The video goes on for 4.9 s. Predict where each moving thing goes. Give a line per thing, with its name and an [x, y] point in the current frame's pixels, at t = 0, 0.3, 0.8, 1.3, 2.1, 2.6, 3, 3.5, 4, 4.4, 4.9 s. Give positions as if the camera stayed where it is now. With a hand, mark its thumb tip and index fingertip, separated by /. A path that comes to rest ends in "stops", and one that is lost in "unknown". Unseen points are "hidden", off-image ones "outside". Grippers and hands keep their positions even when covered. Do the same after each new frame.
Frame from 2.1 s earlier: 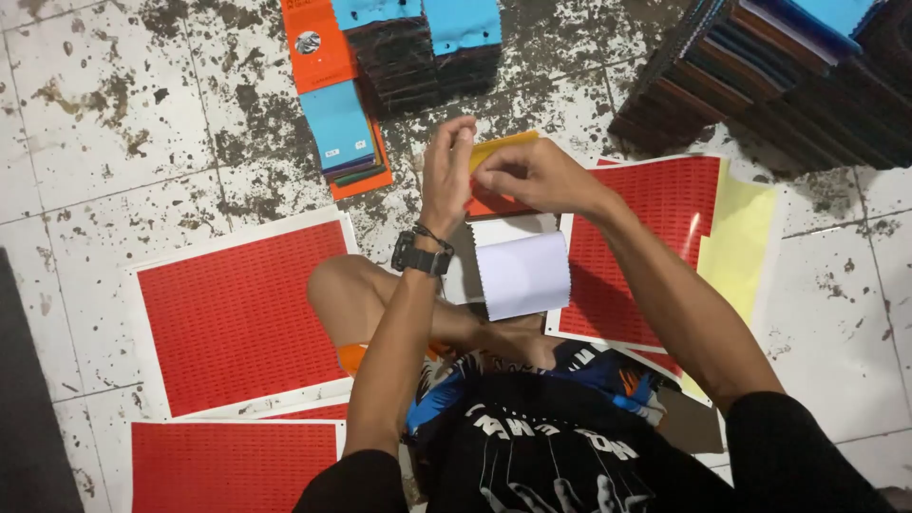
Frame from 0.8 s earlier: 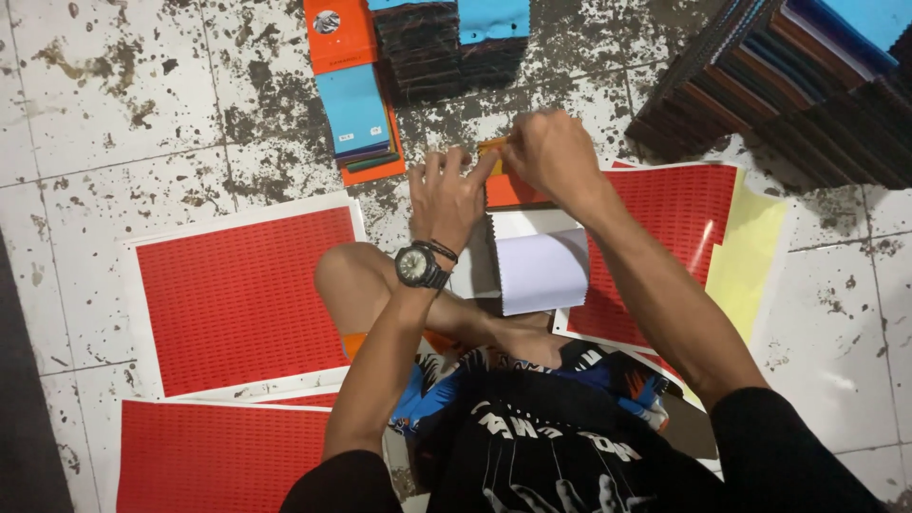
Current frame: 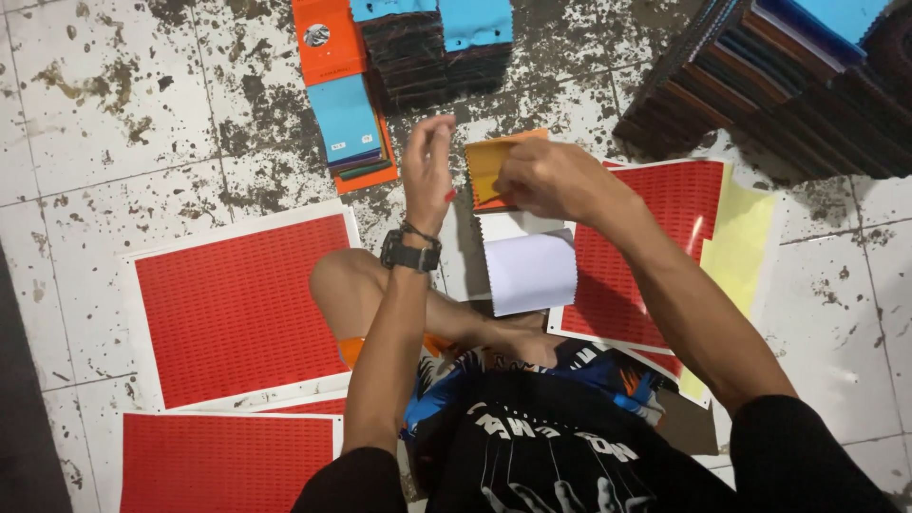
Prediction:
small red sticker: [450, 195] [486, 181] [487, 160] [479, 154] hidden hidden hidden hidden hidden hidden hidden
left hand: [442, 126]/[452, 115] [478, 106]/[493, 104] [434, 130]/[436, 119] [452, 171]/[471, 159] [449, 162]/[464, 142] [457, 167]/[478, 166] [461, 168]/[474, 161] [476, 191]/[477, 173] [464, 202]/[433, 162] [471, 252]/[451, 213] [676, 291]/[695, 274]
right hand: [507, 196]/[507, 190] [498, 179]/[491, 180] [498, 165]/[497, 171] [485, 153]/[488, 160] [507, 157]/[509, 154] [523, 197]/[511, 165] [517, 173]/[501, 150] [549, 295]/[541, 292] [561, 252]/[567, 233] [574, 224]/[575, 191] [671, 237]/[687, 238]

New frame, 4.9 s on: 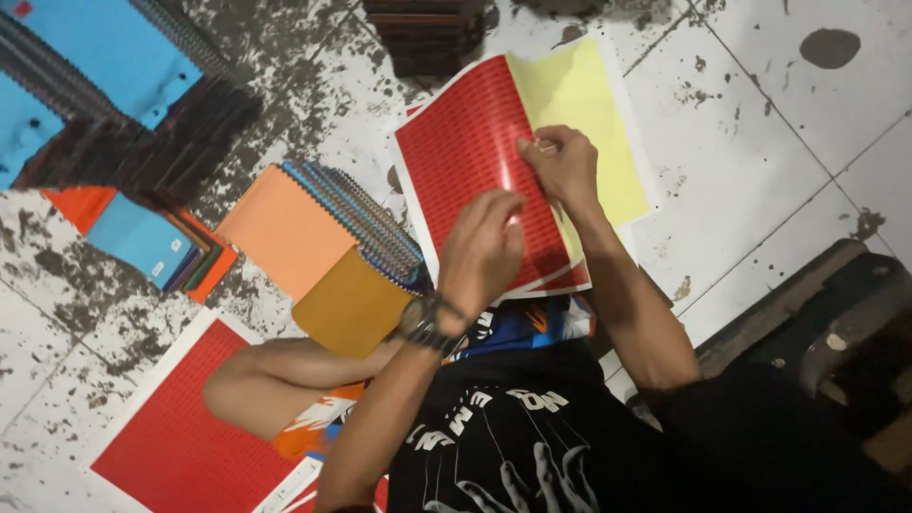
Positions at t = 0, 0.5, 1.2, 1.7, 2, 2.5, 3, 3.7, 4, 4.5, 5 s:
red sticker sheet with exposed yellow backing: [524, 164] [534, 184] [539, 174] [534, 179] stops
left hand: [520, 227]/[526, 201] [539, 214]/[540, 152] [550, 152]/[541, 148] [530, 174]/[530, 113] [529, 173]/[527, 116] [518, 138]/[474, 95] [523, 144]/[466, 94] [511, 128]/[452, 80] [514, 139]/[474, 78] [530, 134]/[468, 80] [508, 131]/[472, 65]
right hand: [516, 149]/[534, 136] [526, 171]/[546, 161] [555, 172]/[550, 152] [529, 159]/[537, 150] [541, 153]/[543, 148] [530, 143]/[539, 137] [531, 155]/[534, 153] [520, 140]/[531, 131] [520, 147]/[532, 136] [548, 132]/[535, 130] [517, 141]/[526, 134]

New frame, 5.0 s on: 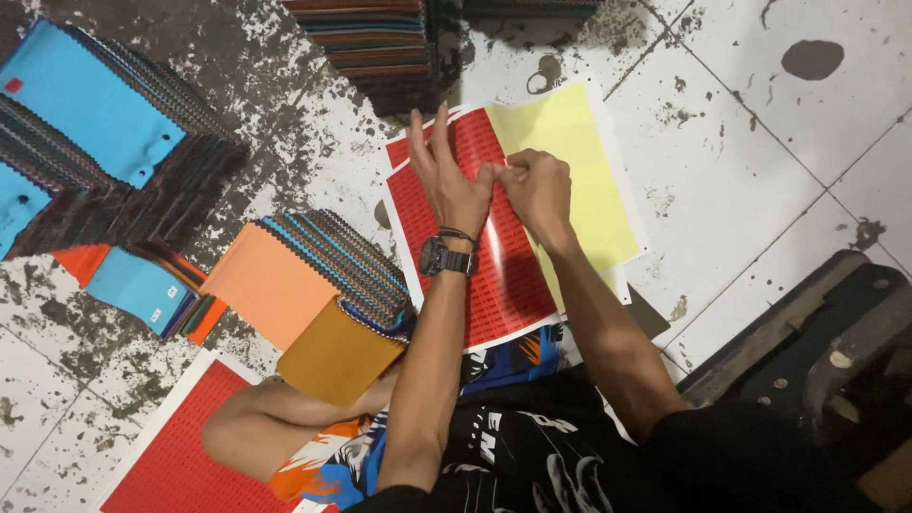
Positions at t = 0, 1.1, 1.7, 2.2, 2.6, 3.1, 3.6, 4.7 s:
stack of colored fabric swatches: [309, 304] [309, 304] [309, 304] [309, 304] [309, 304] [309, 304] [328, 306] [325, 306]
small red sticker: hidden hidden [517, 151] [408, 212] [266, 292] [226, 339] [227, 289] [227, 280]
small red sticker: hidden hidden hidden [371, 121] [187, 262] [155, 325] hidden hidden
small red sticker: hidden hidden hidden [402, 212] [246, 355] [218, 386] hidden hidden
left hand: [486, 165]/[443, 107] [488, 153]/[424, 112] [481, 141]/[407, 105] [367, 163]/[362, 127] [172, 316]/[233, 247] [141, 371]/[201, 312] [218, 346]/[214, 323] [238, 346]/[228, 284]
right hand: [496, 173]/[505, 165] [493, 169]/[502, 160] [525, 152]/[523, 150] [443, 199]/[452, 168] [310, 267]/[299, 258] [244, 332]/[240, 332] [235, 288]/[246, 282] [233, 273]/[234, 261]

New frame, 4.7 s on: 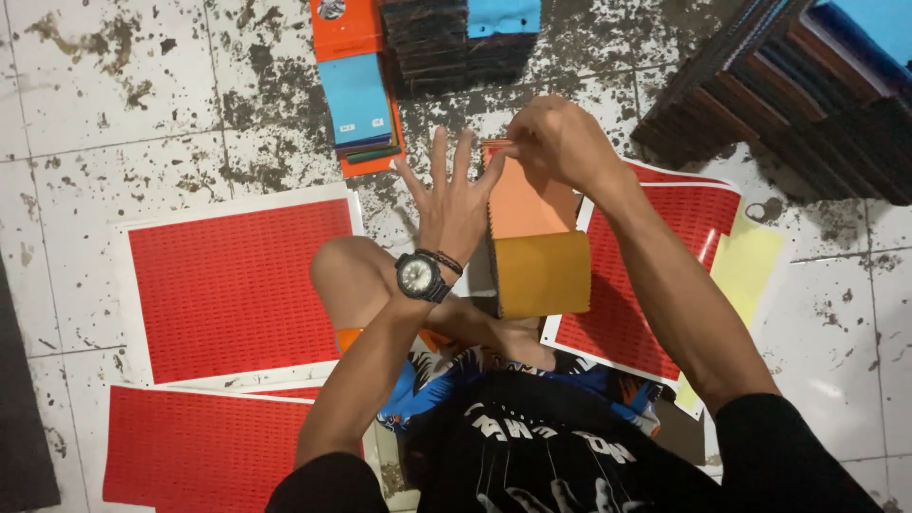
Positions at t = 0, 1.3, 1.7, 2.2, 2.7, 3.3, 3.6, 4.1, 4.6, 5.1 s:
small red sticker: hidden hidden hidden hidden hidden hidden [492, 170] [496, 161] [498, 152] [495, 152]
left hand: [447, 202]/[499, 153] [476, 188]/[467, 134] [457, 186]/[478, 155] [476, 171]/[499, 160] [476, 175]/[496, 164] [464, 177]/[482, 140] [464, 181]/[458, 119] [465, 182]/[468, 121] [459, 179]/[486, 156] [468, 172]/[491, 158]
right hand: [505, 149]/[515, 142] [504, 161]/[502, 161] [514, 156]/[516, 157] [515, 164]/[518, 159] [522, 151]/[522, 143] [523, 177]/[525, 161] [511, 179]/[507, 170] [511, 169]/[507, 169] [508, 152]/[512, 159] [521, 149]/[519, 129]

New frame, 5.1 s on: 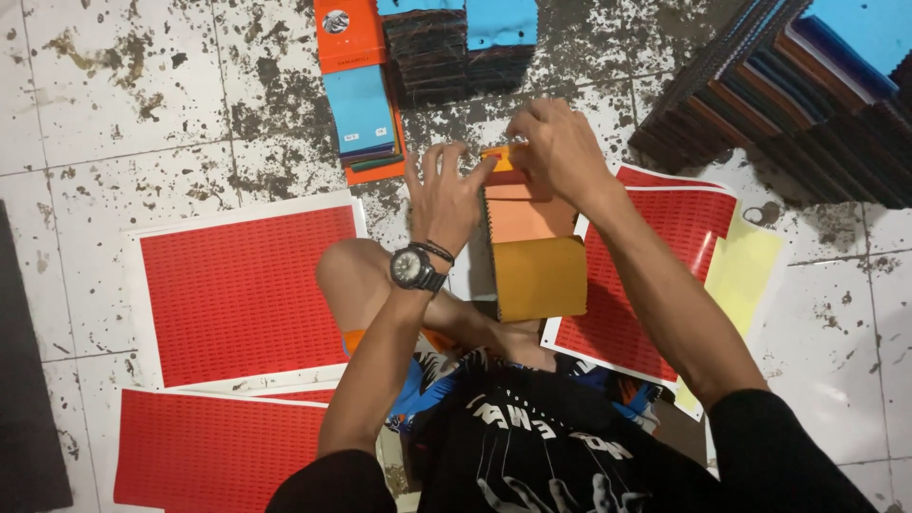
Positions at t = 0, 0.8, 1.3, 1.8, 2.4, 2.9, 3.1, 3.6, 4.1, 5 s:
small red sticker: hidden [467, 189] [492, 159] [493, 158] [493, 157] hidden hidden hidden hidden hidden
small red sticker: hidden hidden hidden hidden hidden [497, 182] [502, 180] [498, 168] [495, 158] hidden
left hand: [467, 177]/[489, 163] [472, 160]/[473, 123] [450, 176]/[472, 164] [472, 179]/[489, 165] [452, 179]/[469, 154] [492, 129]/[502, 120] [497, 125]/[507, 119] [450, 139]/[450, 127] [463, 178]/[475, 170] [460, 176]/[475, 154]
right hand: [519, 154]/[517, 136] [509, 183]/[508, 176] [501, 162]/[504, 170] [505, 179]/[507, 174] [508, 158]/[519, 155] [514, 188]/[510, 185] [513, 188]/[510, 185] [510, 175]/[509, 171] [508, 161]/[510, 168] [516, 154]/[524, 158]

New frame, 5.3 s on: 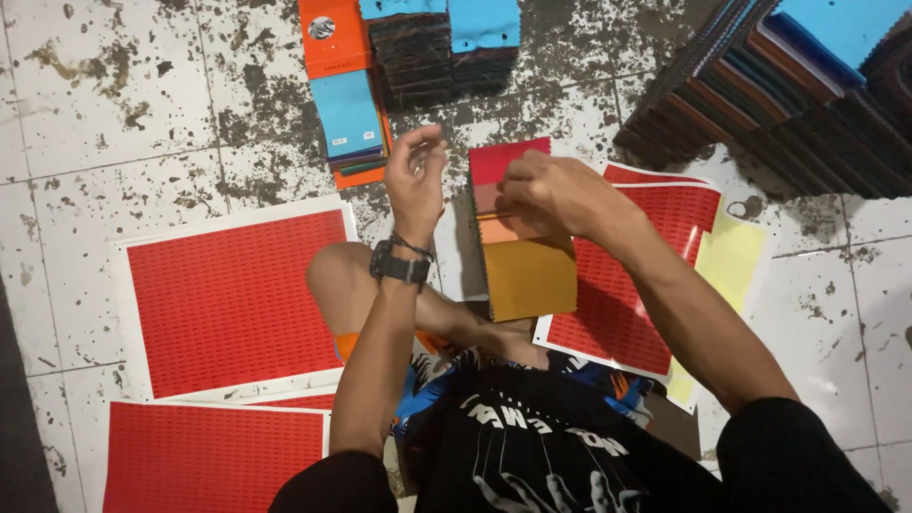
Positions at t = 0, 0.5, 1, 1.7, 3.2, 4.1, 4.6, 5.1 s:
small red sticker: hidden [489, 191] [485, 163] hidden hidden hidden hidden hidden
left hand: [438, 149]/[436, 126] [481, 120]/[492, 108] [432, 144]/[428, 135] [464, 176]/[479, 166] [448, 181]/[466, 149] [478, 177]/[482, 148] [503, 224]/[483, 194] [498, 231]/[461, 189]
right hand: [518, 212]/[511, 205] [495, 194]/[491, 196] [497, 175]/[495, 177] [491, 165]/[494, 170] [507, 172]/[503, 152] [540, 316]/[538, 301] [568, 233]/[563, 204] [582, 239]/[611, 194]

